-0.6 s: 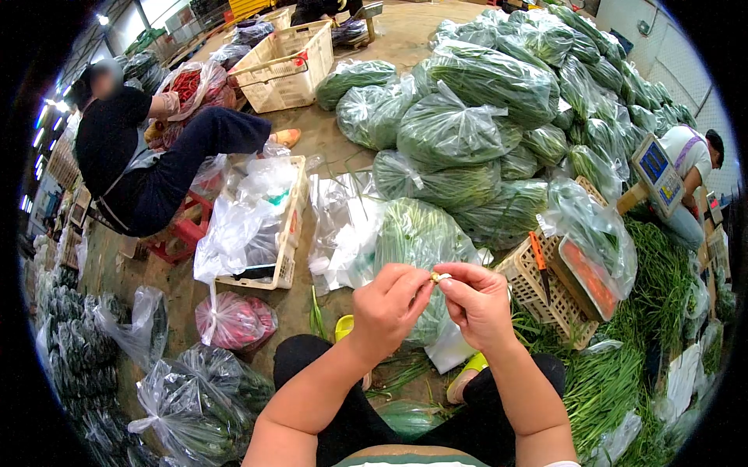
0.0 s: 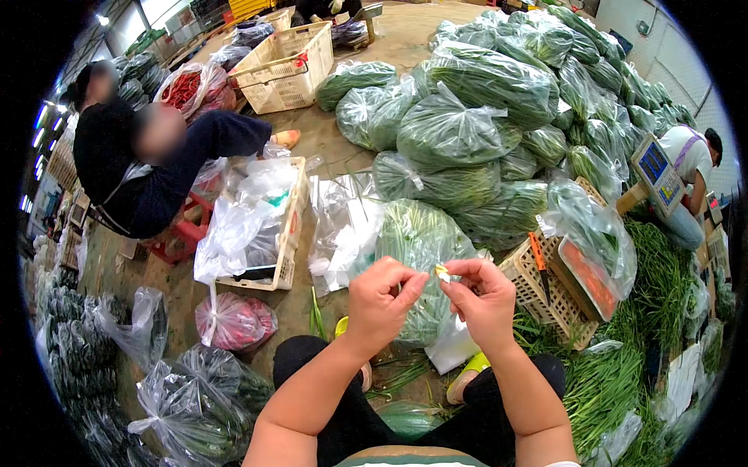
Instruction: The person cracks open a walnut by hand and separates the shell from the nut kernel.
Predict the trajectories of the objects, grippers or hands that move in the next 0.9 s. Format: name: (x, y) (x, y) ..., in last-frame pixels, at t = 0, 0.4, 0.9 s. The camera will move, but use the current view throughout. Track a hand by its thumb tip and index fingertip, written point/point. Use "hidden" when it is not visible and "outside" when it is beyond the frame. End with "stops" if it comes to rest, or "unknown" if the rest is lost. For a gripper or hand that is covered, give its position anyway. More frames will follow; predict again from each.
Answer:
small pale walnut piece: (443, 273) (433, 278) (430, 280)
right hand: (444, 285)/(449, 273) (437, 290)/(443, 281) (435, 295)/(437, 288)

